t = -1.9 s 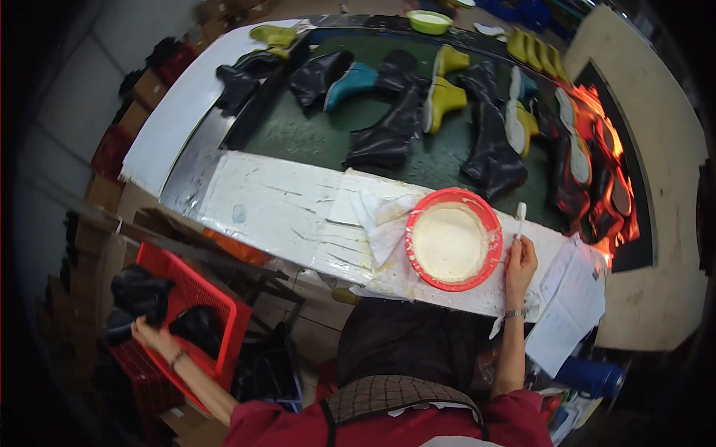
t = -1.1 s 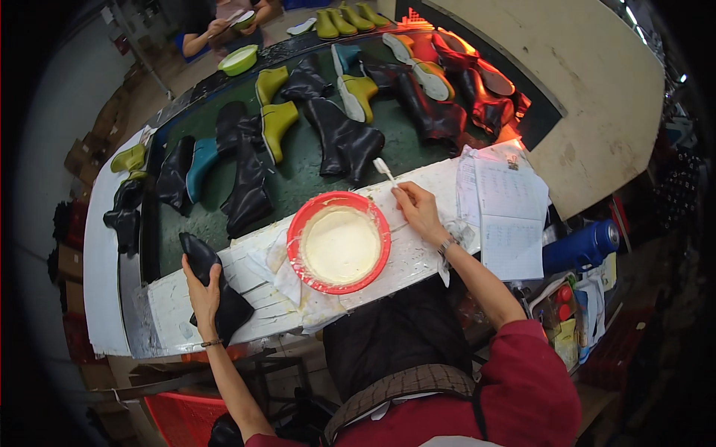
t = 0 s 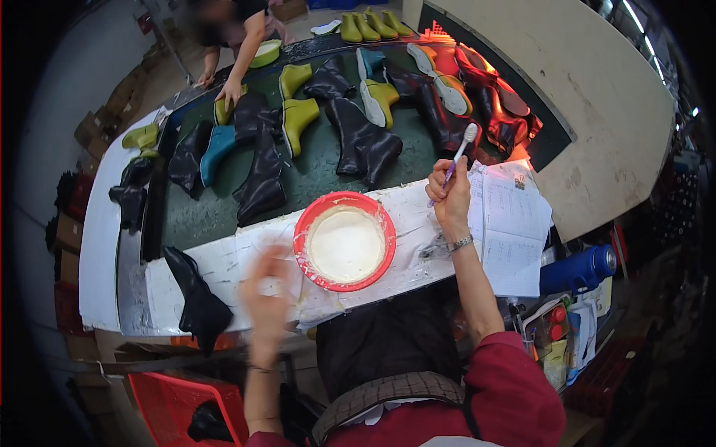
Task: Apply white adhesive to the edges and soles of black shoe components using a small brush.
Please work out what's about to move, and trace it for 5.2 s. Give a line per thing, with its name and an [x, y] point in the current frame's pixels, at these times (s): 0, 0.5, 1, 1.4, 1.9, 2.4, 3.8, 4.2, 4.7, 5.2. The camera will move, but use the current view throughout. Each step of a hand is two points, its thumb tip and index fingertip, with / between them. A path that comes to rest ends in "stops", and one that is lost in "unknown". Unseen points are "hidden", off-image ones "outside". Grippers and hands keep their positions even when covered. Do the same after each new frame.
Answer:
white and purple toothbrush: [459, 154] [533, 158] [374, 237] [384, 241] [357, 237] [348, 254] [243, 319] [249, 345] [267, 308] [355, 227]
black boot upper: [200, 302] [200, 302] [200, 302] [191, 289] [283, 310] [269, 301] [225, 262] [218, 274] [235, 253] [251, 259]
small stained white rag: [439, 229] [442, 237] [387, 234] stops
left hand: [284, 270]/[276, 245] [427, 245]/[426, 232] [247, 268]/[215, 250] [192, 286]/[163, 269] [262, 306]/[262, 296] [243, 289]/[243, 285] [202, 260]/[194, 239] [194, 254]/[194, 245] [270, 327]/[217, 264] [257, 307]/[223, 275]
right hand: [464, 157]/[437, 168] [540, 169]/[503, 177] [392, 235]/[389, 228] [399, 240]/[402, 232] [375, 235]/[369, 225] [359, 251]/[357, 242] [256, 324]/[243, 309] [256, 335]/[246, 326] [265, 302]/[250, 289] [368, 229]/[369, 222]

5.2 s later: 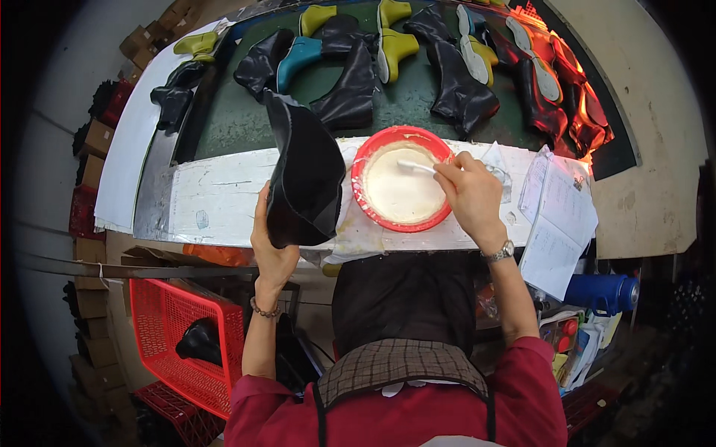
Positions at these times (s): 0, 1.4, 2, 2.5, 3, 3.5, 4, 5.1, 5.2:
white and purple toothbrush: [425, 168] [428, 194] [407, 222] [421, 173] [404, 153] [399, 154] [355, 169] [478, 145] [471, 153]
black boot upper: [304, 173] [359, 141] [338, 139] [283, 139] [313, 205] [335, 215] [374, 240] [258, 76] [264, 83]
left hand: [295, 226]/[269, 183] [341, 206]/[312, 167] [324, 177]/[285, 150] [270, 201]/[219, 160] [253, 262]/[268, 221] [267, 273]/[289, 228] [303, 277]/[342, 236] [272, 110]/[233, 116] [260, 118]/[224, 118]
right hand: [439, 174]/[441, 167] [445, 201]/[444, 187] [426, 227]/[428, 211] [437, 179]/[440, 174] [429, 162]/[426, 147] [422, 159]/[417, 148] [381, 162]/[375, 148] [482, 159]/[479, 158] [488, 158]/[487, 154]

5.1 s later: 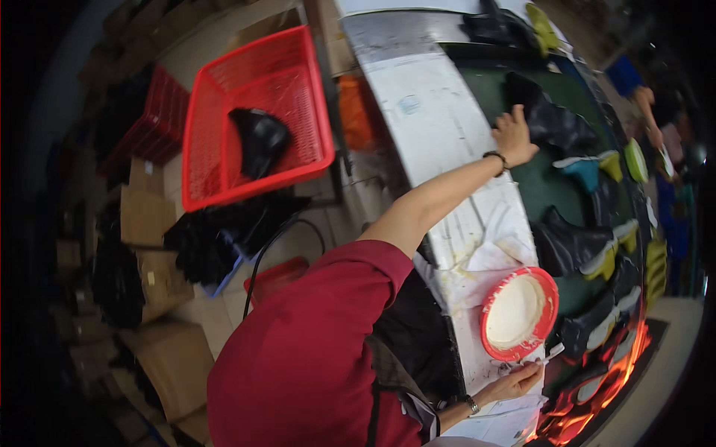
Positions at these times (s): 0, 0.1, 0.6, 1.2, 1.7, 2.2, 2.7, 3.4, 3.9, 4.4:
white and purple toothbrush: [548, 358] [542, 356] [536, 370] [516, 365] [516, 365] [516, 365] hidden hidden hidden hidden
black boot upper: [554, 121] [543, 131] stops
black boot upper: [260, 140] [260, 140] [260, 140] [260, 140] [260, 140] [260, 140] [260, 140] [248, 140] [237, 86] [277, 167]
red plastic basket: [257, 121] [257, 121] [257, 121] [257, 121] [257, 121] [257, 121] [257, 121] [234, 134] [203, 235] [268, 321]
left hand: [532, 149]/[517, 109] [533, 150]/[525, 110] [374, 272]/[381, 269] outside outside outside [338, 281]/[351, 272] [235, 183]/[264, 182] [213, 318]/[213, 311] [267, 368]/[269, 368]
right hand: [535, 362]/[533, 356] [538, 368]/[538, 363] [553, 372]/[555, 357] [422, 204]/[427, 170] [420, 202]/[421, 169] [419, 206]/[427, 172] [418, 210]/[429, 177] [271, 152]/[281, 114] [293, 104]/[304, 69] [301, 172]/[317, 155]

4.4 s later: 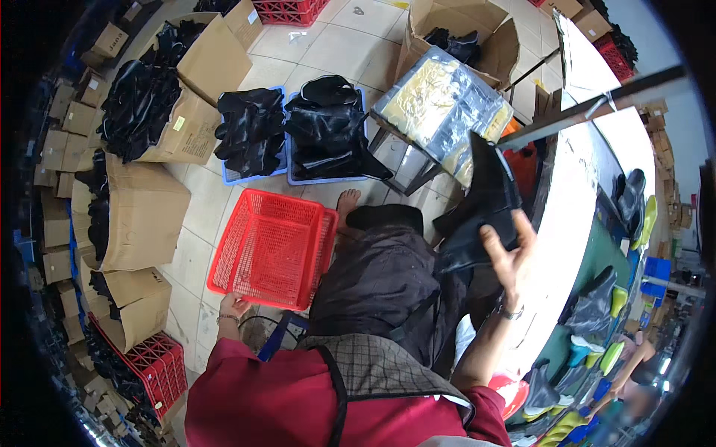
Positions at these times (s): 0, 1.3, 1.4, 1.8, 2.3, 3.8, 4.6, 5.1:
black boot upper: [483, 212] [351, 134] [350, 132] [358, 140] [363, 150] [530, 130] [579, 168] [510, 366]
red plastic basket: [268, 248] [286, 224] stops
blue basket of boot uppers: [327, 134] [315, 124] [315, 124] [318, 131] [324, 143] [426, 84] [420, 100] [482, 107]
left hand: [237, 290]/[238, 290] [298, 173]/[288, 169] [296, 173]/[287, 168] [292, 178]/[285, 172] [289, 185]/[287, 181] [311, 99]/[317, 94] [324, 93]/[330, 101] [442, 324]/[487, 256]
right hand: [485, 226]/[502, 220] [358, 132]/[372, 128] [358, 132]/[370, 126] [360, 146]/[367, 142] [363, 159]/[375, 156] [505, 141]/[525, 145] [553, 151]/[565, 155] [416, 368]/[440, 363]

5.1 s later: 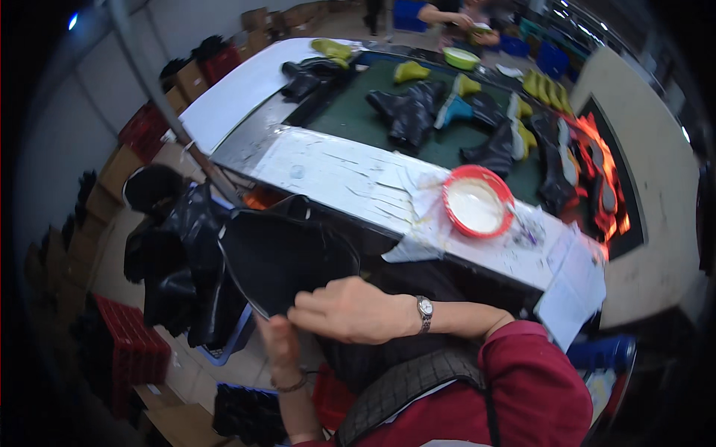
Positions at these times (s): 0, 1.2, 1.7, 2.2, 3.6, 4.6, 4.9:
white and purple toothbrush: [520, 221] [520, 221] [520, 221] [520, 221] [514, 218] [495, 191] [488, 189]
black boot upper: [285, 257] [337, 201] [337, 206] [354, 217] [401, 199] [440, 196] [420, 167]
left hand: [278, 307]/[256, 268] [344, 180]/[337, 176] [344, 183]/[334, 178] [355, 198]/[344, 186] [395, 188]/[394, 176] [433, 173]/[430, 170] [409, 150]/[405, 147]
right hand: [313, 327]/[295, 312] [513, 253]/[515, 270] [488, 304]/[486, 307] [476, 337]/[473, 341] [517, 230]/[518, 219] [500, 200]/[503, 190] [493, 202]/[494, 192]

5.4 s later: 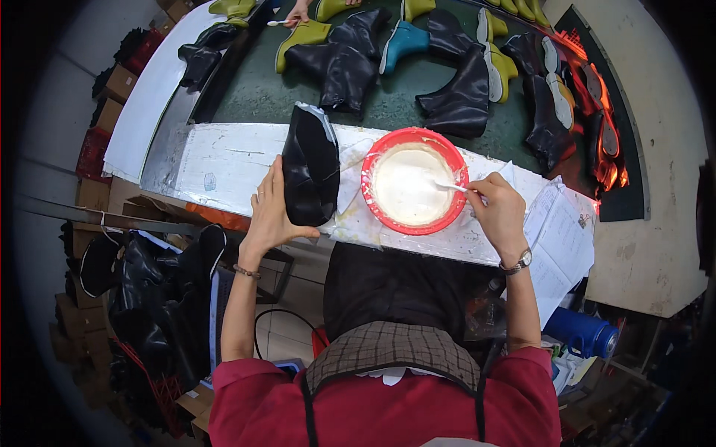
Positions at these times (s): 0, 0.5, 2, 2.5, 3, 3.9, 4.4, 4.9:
white and purple toothbrush: [459, 188] [466, 181] [428, 220] [443, 183] [449, 172] [415, 165] [499, 138] [499, 182]
black boot upper: [310, 165] [301, 153] [376, 126] [342, 158] [328, 200] [394, 246] [297, 121] [268, 30]
left hand: [315, 229]/[277, 157] [286, 207]/[266, 168] [364, 179]/[327, 151] [295, 198]/[280, 152] [271, 230]/[274, 190] [327, 265]/[346, 242] [274, 178]/[283, 169] [267, 48]/[266, 51]
right hand: [471, 193]/[473, 188] [475, 194]/[477, 184] [446, 226]/[450, 209] [456, 185]/[461, 183] [458, 180]/[461, 167] [435, 166]/[431, 151] [500, 136]/[490, 139] [498, 193]/[491, 194]

